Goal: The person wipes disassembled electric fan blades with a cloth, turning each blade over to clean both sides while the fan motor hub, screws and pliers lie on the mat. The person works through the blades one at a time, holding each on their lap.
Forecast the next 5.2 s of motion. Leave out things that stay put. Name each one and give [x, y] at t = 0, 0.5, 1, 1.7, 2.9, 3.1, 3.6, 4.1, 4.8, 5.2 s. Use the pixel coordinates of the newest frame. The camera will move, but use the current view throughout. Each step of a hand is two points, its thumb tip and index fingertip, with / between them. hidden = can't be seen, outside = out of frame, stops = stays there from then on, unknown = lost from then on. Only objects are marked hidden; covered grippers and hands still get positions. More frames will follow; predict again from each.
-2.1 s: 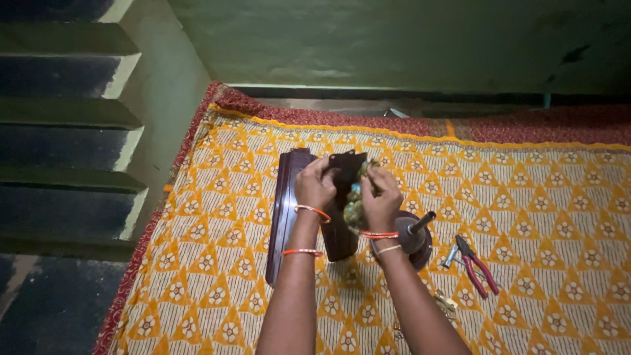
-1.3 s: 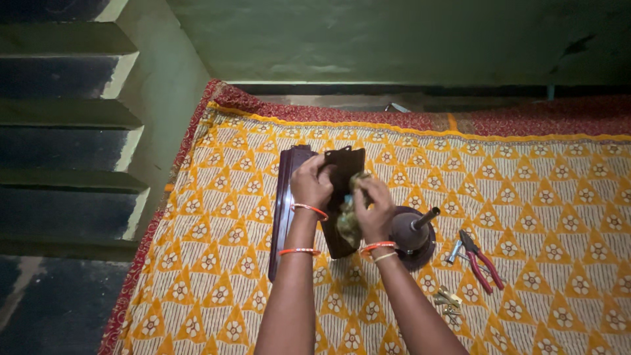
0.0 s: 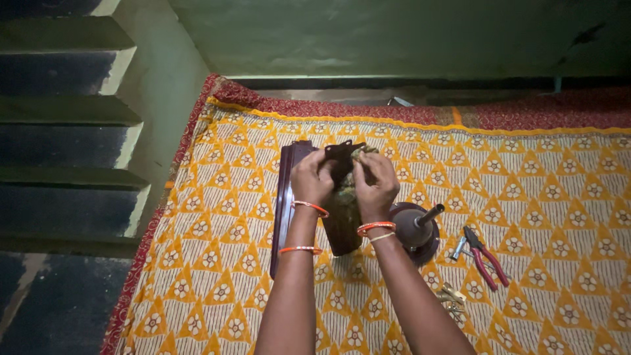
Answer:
dark maroon fan blade: [342, 197] [345, 196] [346, 196] [346, 196] [351, 193] [351, 194] [354, 191] [350, 187] [345, 190] [345, 190]
green patterned cloth: [352, 177] [349, 206] [350, 186] [356, 181] [357, 167] [353, 163] [355, 166] [342, 188] [337, 182] [347, 176]
left hand: [330, 162]/[331, 152] [335, 162]/[338, 155] [335, 163]/[341, 153] [342, 161]/[344, 152] [341, 165]/[346, 145] [340, 170]/[346, 152] [336, 168]/[349, 152] [334, 159]/[338, 158] [328, 161]/[331, 166] [329, 163]/[333, 162]
right hand: [356, 164]/[362, 156] [353, 187]/[355, 179] [354, 178]/[356, 165] [359, 173]/[365, 158] [351, 178]/[349, 161] [347, 175]/[347, 157] [344, 186]/[339, 171] [332, 205]/[331, 199] [338, 178]/[338, 159] [337, 193]/[334, 173]

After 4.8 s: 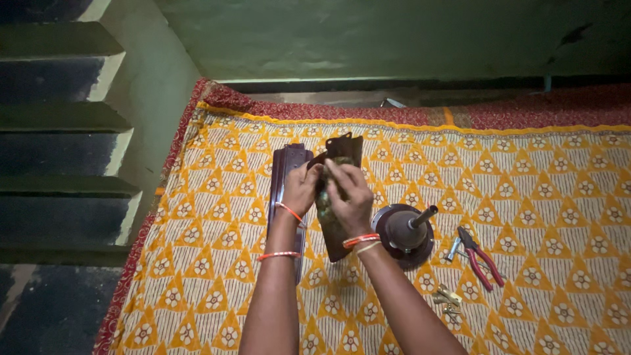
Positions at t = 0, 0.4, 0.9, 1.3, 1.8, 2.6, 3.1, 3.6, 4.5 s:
green patterned cloth: [329, 185] [340, 179] [342, 169] [339, 185] [342, 178] [342, 221] [353, 174] [340, 219] [333, 220]
left hand: [320, 164]/[324, 169] [321, 166]/[326, 165] [323, 167]/[329, 169] [319, 166]/[320, 165] [317, 168]/[318, 163] [323, 165]/[322, 163] [320, 165]/[320, 164] [314, 166]/[310, 169] [315, 167]/[314, 169]
right hand: [331, 181]/[329, 162] [329, 196]/[326, 176] [330, 187]/[330, 177] [335, 200]/[329, 193] [338, 189]/[338, 179] [349, 209]/[352, 199] [353, 183]/[356, 168] [346, 209]/[349, 202] [332, 223]/[335, 217]

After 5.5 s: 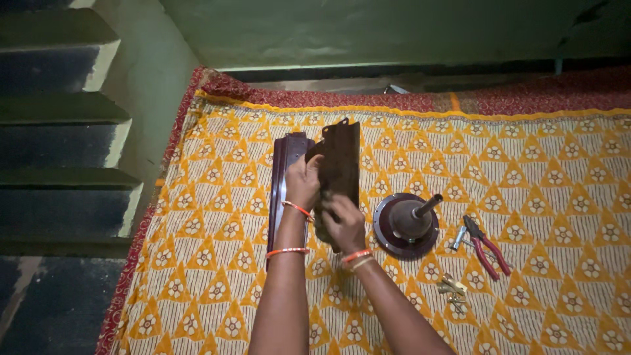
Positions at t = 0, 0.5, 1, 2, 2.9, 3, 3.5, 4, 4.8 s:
dark maroon fan blade: [339, 180] [336, 179] [335, 180] [322, 184] [321, 184] [321, 183] [325, 176] [325, 177] [320, 182]
green patterned cloth: [324, 215] [340, 218] [348, 186] [351, 218] [352, 220] [350, 222] [320, 196] [324, 212] [331, 222]
left hand: [319, 156]/[317, 157] [316, 154]/[313, 153] [316, 154]/[313, 153] [297, 159]/[293, 167] [294, 162]/[294, 163] [295, 160]/[296, 162] [301, 155]/[300, 155] [301, 154]/[299, 151] [321, 194]/[313, 204]
right hand: [324, 212]/[325, 202] [342, 217]/[344, 210] [351, 193]/[352, 184] [354, 201]/[354, 191] [353, 205]/[355, 196] [354, 208]/[359, 200] [320, 202]/[321, 194] [316, 223]/[317, 218] [326, 233]/[328, 225]

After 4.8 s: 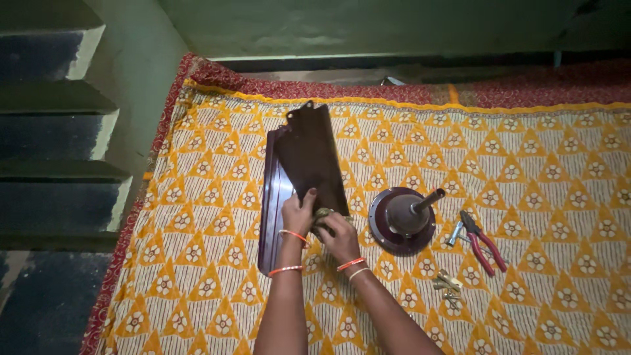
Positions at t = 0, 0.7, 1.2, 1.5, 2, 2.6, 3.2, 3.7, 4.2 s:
dark maroon fan blade: [314, 176] [326, 162] [320, 151] [313, 132] [324, 127] [322, 123] [327, 138] [321, 142] [309, 131]
green patterned cloth: [325, 217] [327, 184] [322, 179] [307, 143] [323, 149] [339, 130] [344, 121] [341, 122] [353, 177]
left hand: [315, 189]/[307, 198] [317, 166]/[313, 182] [302, 140]/[301, 161] [291, 112]/[295, 136] [297, 100]/[302, 121] [300, 109]/[296, 134] [307, 119]/[305, 141] [297, 118]/[302, 138] [275, 109]/[274, 115]
right hand: [320, 228]/[322, 220] [324, 200]/[324, 189] [318, 202]/[314, 189] [305, 165]/[301, 149] [318, 171]/[314, 154] [339, 149]/[338, 133] [342, 139]/[339, 120] [336, 139]/[328, 117] [345, 198]/[342, 184]

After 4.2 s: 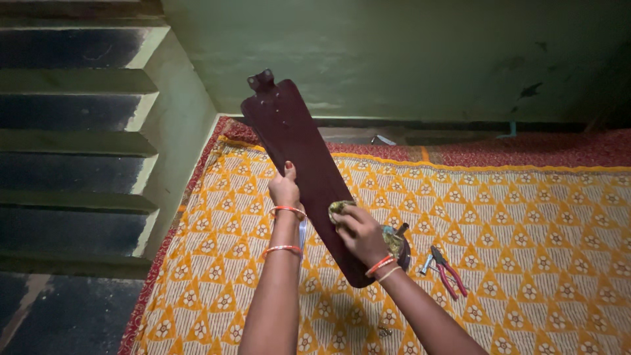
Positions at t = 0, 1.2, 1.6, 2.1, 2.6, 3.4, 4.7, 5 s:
dark maroon fan blade: [313, 177] [319, 178] [311, 174] [307, 173] [298, 169] [281, 163] [280, 124] [272, 129]
green patterned cloth: [345, 213] [356, 221] [348, 227] [340, 188] [349, 186] [363, 215] [350, 223] [359, 220]
left hand: [289, 161]/[287, 165] [299, 161]/[301, 178] [290, 159]/[281, 163] [287, 161]/[275, 164] [280, 161]/[278, 163] [260, 156]/[259, 158] [299, 161]/[274, 161] [292, 162]/[277, 163]
right hand: [339, 229]/[337, 218] [327, 240]/[325, 229] [335, 242]/[336, 237] [340, 200]/[340, 193] [350, 195]/[347, 186] [363, 217]/[362, 208] [347, 235]/[340, 227] [362, 231]/[356, 225]

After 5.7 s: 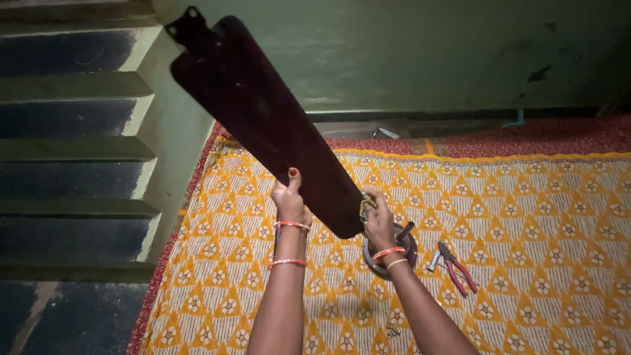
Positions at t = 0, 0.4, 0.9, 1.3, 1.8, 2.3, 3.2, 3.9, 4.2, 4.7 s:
dark maroon fan blade: [271, 128] [293, 131] [297, 157] [305, 167] [338, 204] [350, 216] [353, 219] stops
green patterned cloth: [367, 207] [364, 211] [360, 228] [347, 239] [351, 194] [355, 184] [353, 186] [353, 182] [358, 185] [345, 180]
left hand: [297, 166]/[288, 164] [311, 168]/[299, 159] [329, 146]/[263, 130] [307, 161]/[306, 165] [336, 199]/[332, 195] [348, 209]/[347, 204] [351, 211]/[351, 213] [350, 211]/[348, 215] [349, 210]/[348, 210] [355, 207]/[351, 210]
right hand: [367, 207]/[364, 193] [351, 211]/[354, 203] [360, 232]/[356, 222] [352, 239]/[338, 229] [361, 184]/[361, 155] [362, 185]/[361, 173] [358, 181]/[357, 164] [360, 178]/[361, 166] [363, 177]/[365, 165] [344, 190]/[345, 177]

